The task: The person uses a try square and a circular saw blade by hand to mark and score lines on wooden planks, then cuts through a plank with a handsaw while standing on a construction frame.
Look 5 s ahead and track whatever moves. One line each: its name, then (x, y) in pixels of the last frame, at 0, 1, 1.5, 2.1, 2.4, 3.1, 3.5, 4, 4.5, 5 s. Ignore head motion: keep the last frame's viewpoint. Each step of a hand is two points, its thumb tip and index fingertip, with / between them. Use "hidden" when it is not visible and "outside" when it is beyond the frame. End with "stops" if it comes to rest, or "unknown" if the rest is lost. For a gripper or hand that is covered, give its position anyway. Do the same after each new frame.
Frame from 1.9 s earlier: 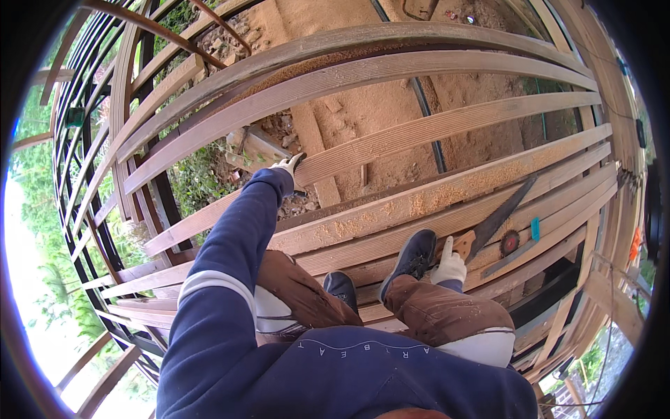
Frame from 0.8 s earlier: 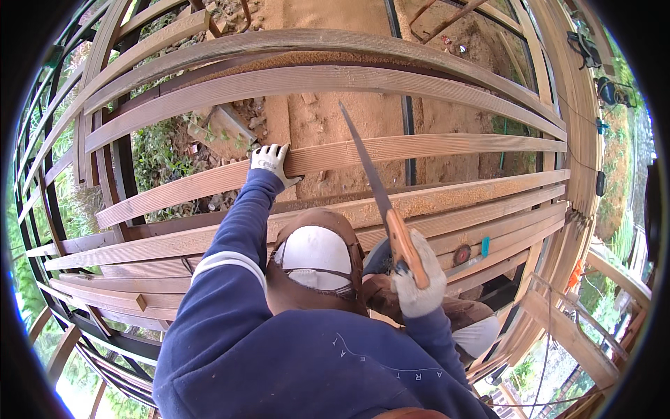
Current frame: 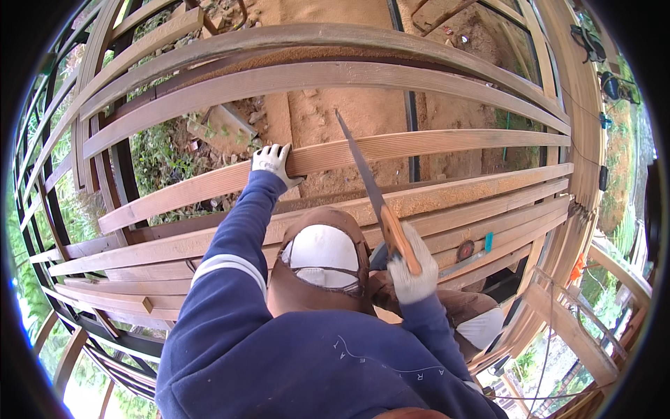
handsaw with wooden handle: (377, 197) (364, 156) (364, 156) (373, 187) (363, 157) (366, 175) (359, 134) stops
right hand: (395, 262)/(408, 232) (381, 207)/(391, 184) (383, 209)/(391, 186) (391, 239)/(404, 214) (388, 214)/(396, 190) (390, 227)/(399, 207) (369, 180)/(373, 167) (371, 183)/(376, 167) (370, 183)/(374, 168) (368, 175)/(371, 162)

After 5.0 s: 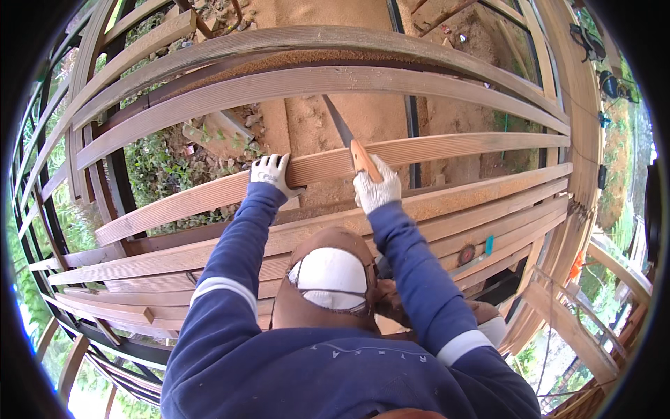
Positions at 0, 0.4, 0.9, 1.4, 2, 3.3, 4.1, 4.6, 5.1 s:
handsaw with wooden handle: (349, 141) (362, 189) (360, 185) (359, 181) (352, 150) (386, 237) (384, 226) (386, 248) (382, 239)
left hand: (300, 189)/(285, 156) (295, 190)/(280, 159) (297, 190)/(282, 157) (297, 191)/(282, 158) (299, 188)/(285, 155) (289, 191)/(285, 157) (287, 196)/(287, 159) stops
right hand: (364, 186)/(366, 172) (382, 236)/(389, 215) (383, 232)/(389, 212) (381, 236)/(388, 213) (367, 198)/(373, 183) (403, 304)/(417, 274) (404, 291)/(415, 260) (411, 316)/(424, 285) (402, 301)/(413, 271)

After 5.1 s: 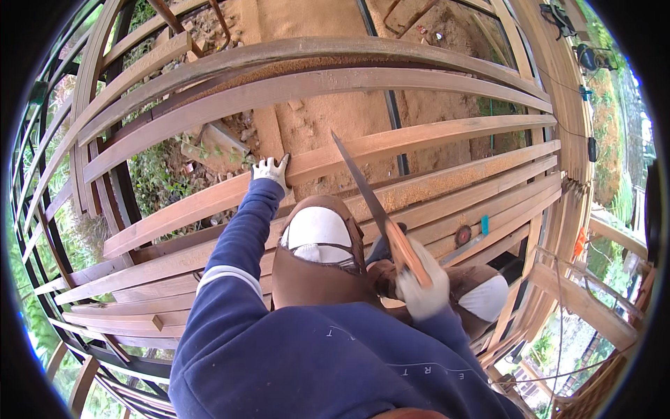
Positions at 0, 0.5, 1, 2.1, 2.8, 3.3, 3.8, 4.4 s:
handsaw with wooden handle: (378, 212) (380, 221) (384, 229) (363, 154) (383, 233) (380, 225) (384, 222) (358, 169)
long reddish wooden plank: (329, 158) (329, 159) (330, 159) (342, 155) (336, 155) stops
right hand: (401, 271)/(410, 242) (401, 276)/(412, 247) (403, 286)/(414, 256) (377, 196)/(387, 174) (395, 287)/(406, 261) (395, 281)/(405, 255) (404, 283)/(415, 258) (381, 216)/(387, 194)

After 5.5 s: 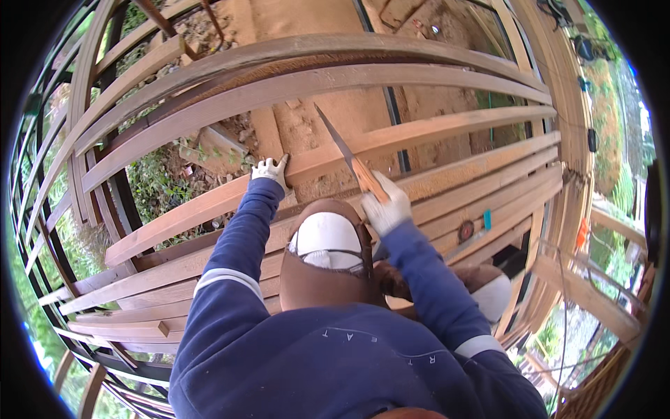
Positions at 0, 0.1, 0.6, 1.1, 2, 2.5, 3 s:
handsaw with wooden handle: (349, 157) (371, 207) (377, 218) (383, 224) (372, 205) (381, 222) (373, 213)
right hand: (369, 197)/(374, 181) (396, 258)/(402, 233) (406, 277)/(412, 248) (410, 281)/(419, 251) (401, 259)/(405, 232) (410, 274)/(414, 250) (398, 272)/(409, 242)

